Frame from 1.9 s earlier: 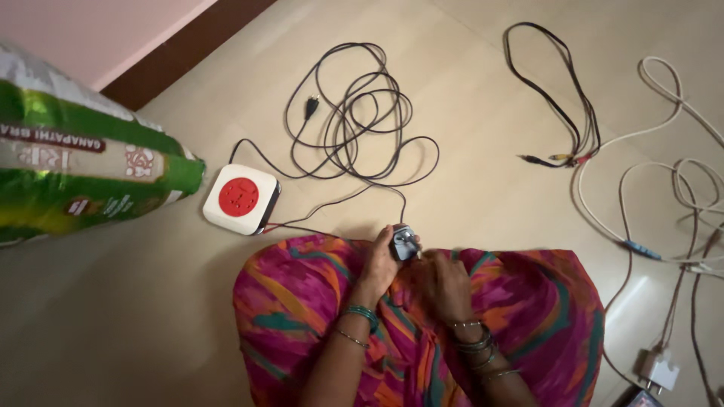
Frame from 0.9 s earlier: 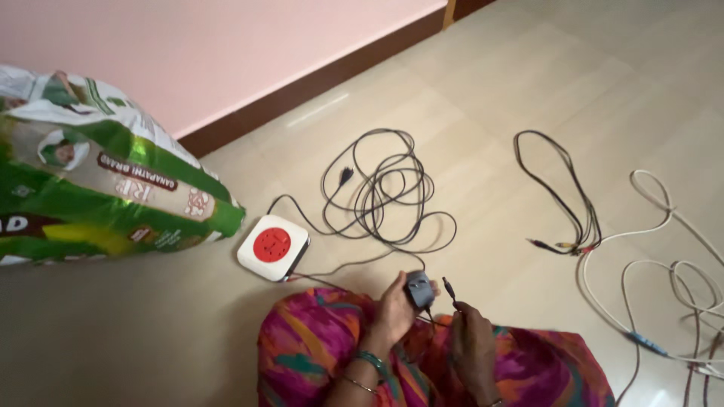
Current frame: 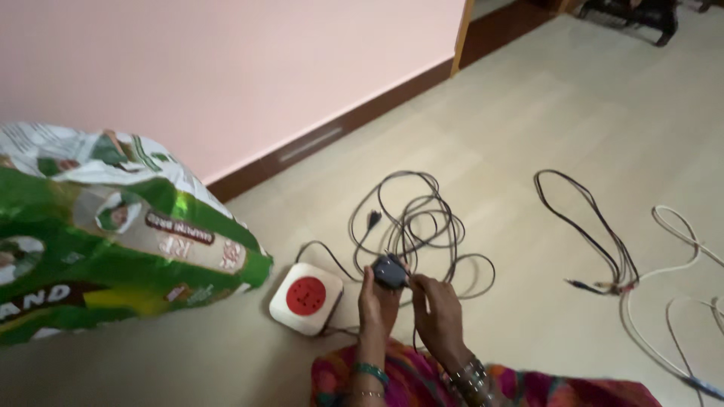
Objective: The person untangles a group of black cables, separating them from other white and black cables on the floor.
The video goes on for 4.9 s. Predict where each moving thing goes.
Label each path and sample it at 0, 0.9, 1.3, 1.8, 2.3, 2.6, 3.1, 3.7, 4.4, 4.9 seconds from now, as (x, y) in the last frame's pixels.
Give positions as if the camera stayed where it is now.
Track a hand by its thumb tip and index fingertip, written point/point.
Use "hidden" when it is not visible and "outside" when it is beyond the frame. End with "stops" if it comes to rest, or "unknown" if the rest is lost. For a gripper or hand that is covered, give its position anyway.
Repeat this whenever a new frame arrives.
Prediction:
black power adapter with thin red-tipped cable: (389, 272) (431, 279) (447, 275) (446, 274) (446, 275) (452, 276) (446, 275) (441, 269) (378, 249) (401, 277)
left hand: (363, 267)/(387, 257) (447, 286)/(425, 263) (450, 281)/(444, 272) (450, 281)/(442, 273) (452, 283)/(444, 275) (457, 283)/(448, 275) (455, 282)/(444, 272) (458, 269)/(443, 256) (380, 248)/(371, 244) (407, 275)/(395, 277)
right hand: (414, 288)/(414, 280) (459, 295)/(456, 289) (495, 300)/(491, 284) (484, 299)/(477, 286) (475, 301)/(467, 289) (470, 301)/(464, 289) (478, 295)/(473, 289) (463, 331)/(457, 321) (550, 314)/(549, 312) (567, 295)/(566, 293)

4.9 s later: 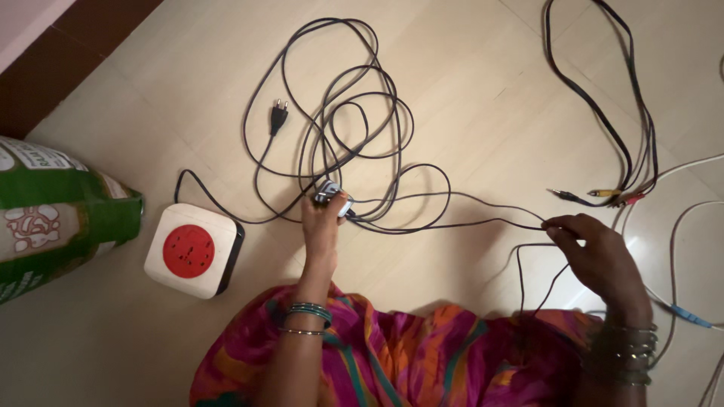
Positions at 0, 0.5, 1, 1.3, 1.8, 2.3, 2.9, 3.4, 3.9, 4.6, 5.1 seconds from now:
black power adapter with thin red-tipped cable: (333, 199) (352, 185) (350, 185) (350, 185) (351, 186) (353, 186) (352, 183) (347, 182) stops
left hand: (343, 194)/(329, 192) (262, 184)/(276, 157) (452, 262)/(456, 232) (421, 229)/(419, 219) (404, 229)/(401, 230) (401, 224)/(402, 220) (404, 223)/(408, 217) (409, 224)/(410, 194) (451, 253)/(461, 260) (450, 258)/(455, 267) (438, 249)/(436, 248)
right hand: (551, 229)/(550, 222) (544, 225)/(542, 217) (470, 248)/(468, 239) (479, 246)/(476, 237) (557, 230)/(606, 181) (584, 252)/(621, 179) (684, 215)/(691, 214) (644, 220)/(642, 209) (519, 230)/(510, 209) (466, 246)/(455, 241) (654, 214)/(645, 222)

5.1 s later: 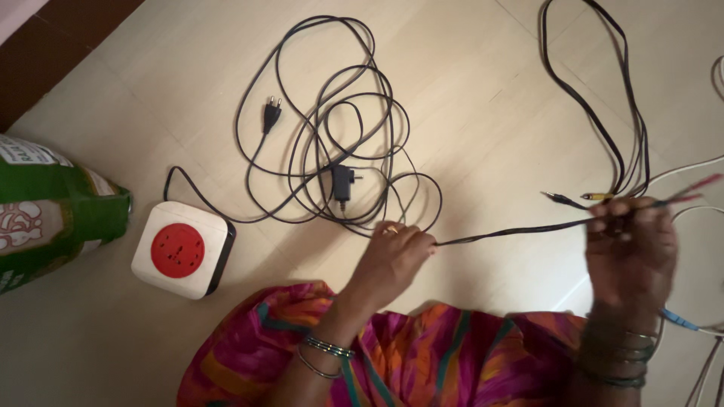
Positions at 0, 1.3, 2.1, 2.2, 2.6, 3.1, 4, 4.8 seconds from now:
black power adapter with thin red-tipped cable: (342, 183) (342, 183) (362, 224) (380, 242) (427, 306) (467, 284) (443, 284) (459, 233)
left hand: (434, 248)/(432, 247) (321, 212)/(336, 207) (405, 290)/(406, 282) (399, 309)/(406, 298) (357, 287)/(375, 275) (312, 181)/(319, 182) (425, 233)/(427, 242) (378, 204)/(387, 209)
right hand: (649, 216)/(640, 225) (635, 206)/(614, 202) (462, 255)/(473, 205) (448, 265)/(454, 212) (441, 281)/(408, 285) (444, 259)/(441, 254) (428, 254)/(431, 256) (465, 247)/(461, 230)

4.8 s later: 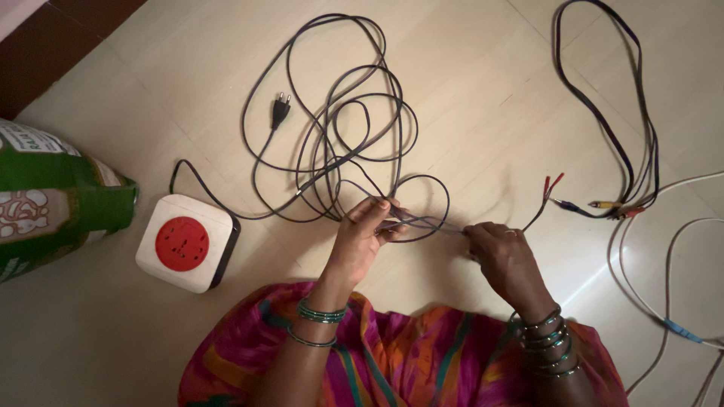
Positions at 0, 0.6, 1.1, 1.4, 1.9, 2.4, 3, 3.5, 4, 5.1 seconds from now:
black power adapter with thin red-tipped cable: (464, 235) (456, 233) (457, 233) (459, 232) (459, 236) (447, 260) (447, 262) (442, 262) (448, 260) (439, 259)
left hand: (383, 203)/(392, 209) (355, 190)/(363, 186) (339, 187)/(310, 171) (365, 197)/(360, 176) (426, 234)/(427, 216) (450, 255)/(446, 243) (449, 259)/(454, 252) (443, 257)/(443, 250) (454, 255)/(461, 240) (385, 202)/(376, 207)
right hand: (469, 249)/(466, 232) (497, 225)/(501, 222) (504, 233)/(510, 217) (521, 251)/(519, 225) (508, 238)/(506, 225) (474, 256)/(462, 239) (514, 225)/(491, 213) (537, 216)/(524, 219) (493, 238)/(485, 235) outside

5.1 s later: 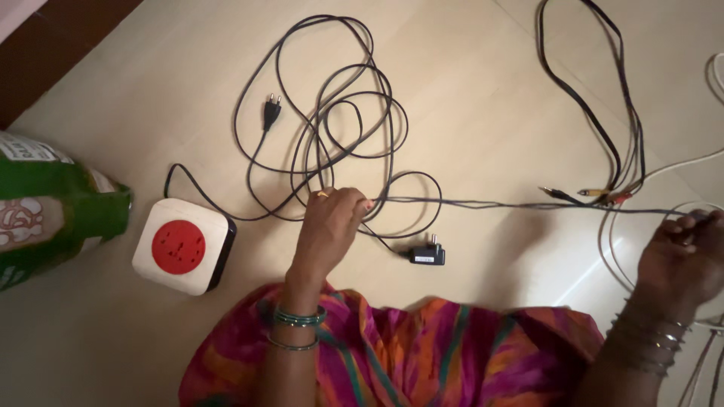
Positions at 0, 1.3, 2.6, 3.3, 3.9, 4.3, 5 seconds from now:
black power adapter with thin red-tipped cable: (427, 256) (421, 233) (434, 236) (417, 255) (412, 278) (449, 264) (444, 257)
left hand: (370, 201)/(362, 207) (349, 258)/(345, 255) (355, 253)/(355, 250) (360, 283)/(365, 292) (372, 294)/(383, 286) (338, 272)/(351, 257) (330, 267)/(339, 260)
right hand: (723, 223)/(712, 228) outside (519, 374)/(512, 359) (396, 290)/(376, 285) (424, 274)/(406, 267) (345, 327)/(344, 316) outside

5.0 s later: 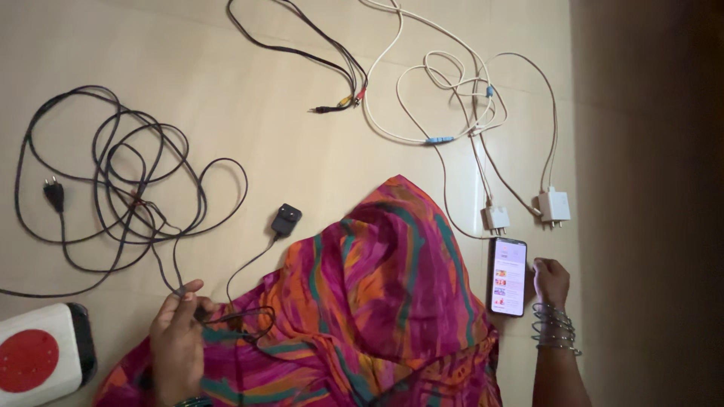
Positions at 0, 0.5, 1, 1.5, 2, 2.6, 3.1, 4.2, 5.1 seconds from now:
black power adapter with thin red-tipped cable: (285, 220) (285, 221) (286, 222) (284, 222) (283, 222) (282, 224) (272, 231) (272, 142) (273, 134)
left hand: (190, 294)/(200, 285) (194, 296)/(203, 288) (198, 295)/(206, 288) (197, 296)/(207, 289) (196, 296)/(205, 288) (198, 298)/(207, 290) (192, 291)/(211, 286) (227, 247)/(242, 249) (114, 254)/(128, 239)
right hand: (536, 257)/(534, 257) (527, 246)/(529, 248) (525, 245)/(528, 246) (520, 244)/(523, 245) (516, 245)/(520, 245) (519, 246)/(526, 244) (299, 248)/(294, 233) (250, 219)/(246, 231) (259, 268)/(258, 278)

